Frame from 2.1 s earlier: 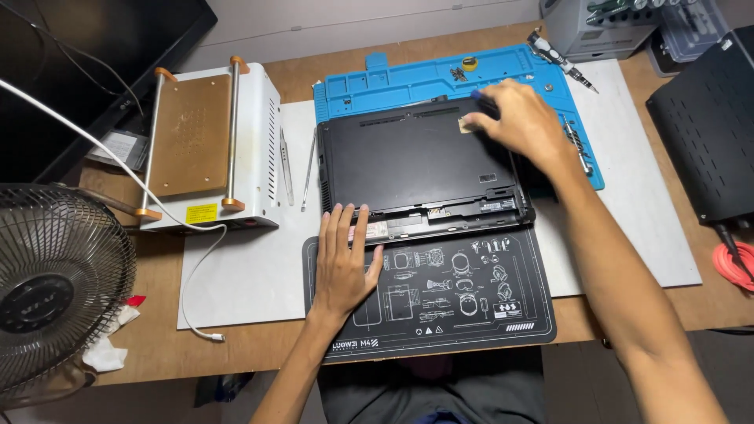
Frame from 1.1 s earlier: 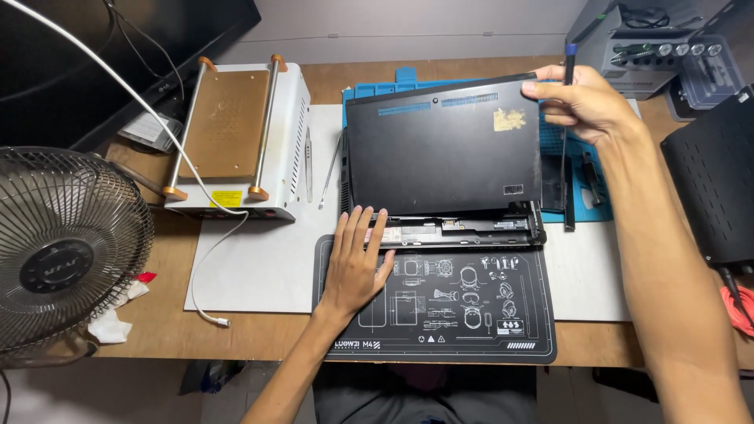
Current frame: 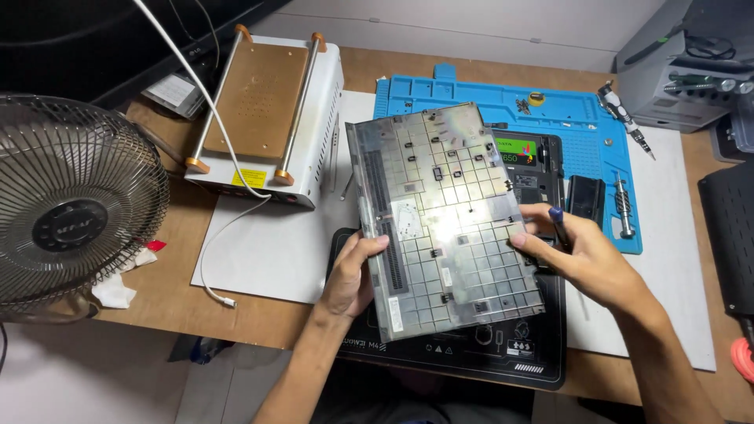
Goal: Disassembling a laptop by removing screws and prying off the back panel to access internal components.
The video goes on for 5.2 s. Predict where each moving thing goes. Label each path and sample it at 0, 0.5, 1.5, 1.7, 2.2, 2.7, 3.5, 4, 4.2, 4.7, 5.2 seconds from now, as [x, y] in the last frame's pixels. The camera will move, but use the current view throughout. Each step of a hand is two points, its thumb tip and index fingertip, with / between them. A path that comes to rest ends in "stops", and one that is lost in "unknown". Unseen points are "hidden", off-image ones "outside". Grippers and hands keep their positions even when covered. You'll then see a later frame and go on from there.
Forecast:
black laptop back panel: [443, 220] [340, 101] [271, 92] stops
blue-capped black screwdriver: [564, 239] [438, 125] [423, 93] [475, 97] [525, 110] [605, 92] [540, 76] [535, 77] [533, 76] [523, 71] [522, 68]
left hand: [383, 238]/[398, 237] [308, 211]/[325, 196] [357, 224]/[359, 200] [362, 223]/[369, 204] [419, 150]/[426, 134] [475, 140]/[472, 122] [472, 139]/[476, 119] [504, 115]/[517, 90] [516, 103]/[527, 79] [514, 85]/[532, 71] [515, 91]/[507, 84]
right hand: [514, 238]/[510, 220] [395, 133]/[395, 123] [420, 93]/[400, 92] [466, 106]/[458, 93] [526, 92]/[533, 83] [619, 68]/[623, 60] [551, 58]/[555, 53] [540, 64]/[541, 58] [531, 61]/[547, 53] [525, 51]/[545, 43] [513, 52]/[531, 43]

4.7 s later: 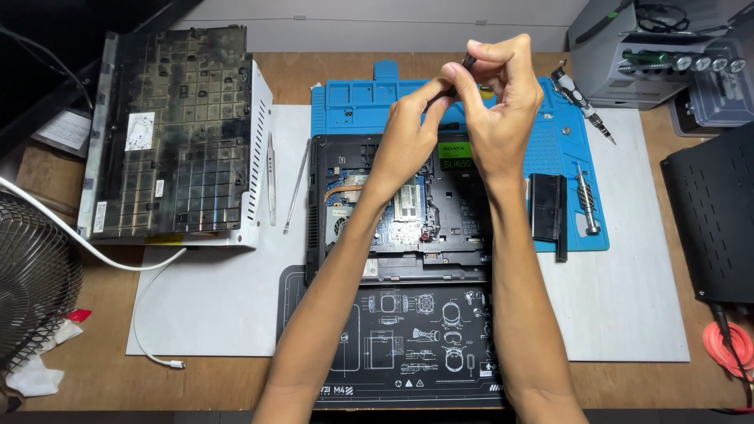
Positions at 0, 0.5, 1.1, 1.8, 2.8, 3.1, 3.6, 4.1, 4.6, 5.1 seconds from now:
blue-capped black screwdriver: [455, 82] [451, 81] [457, 83] [454, 86] [507, 68] [496, 68] [481, 71] [484, 72] [468, 72] [472, 65]
left hand: [449, 96]/[467, 78] [451, 103]/[440, 97] [457, 101]/[457, 93] [452, 104]/[456, 96] [420, 123]/[431, 108] [412, 131]/[423, 103] [408, 140]/[416, 100] [411, 140]/[421, 104] [415, 138]/[420, 102] [406, 127]/[409, 100]
right hand: [450, 63]/[471, 52] [435, 68]/[453, 57] [466, 60]/[474, 47] [467, 68]/[471, 52] [535, 38]/[572, 23] [519, 45]/[551, 34] [503, 52]/[532, 39] [507, 50]/[540, 38] [491, 53]/[521, 41] [500, 47]/[537, 38]

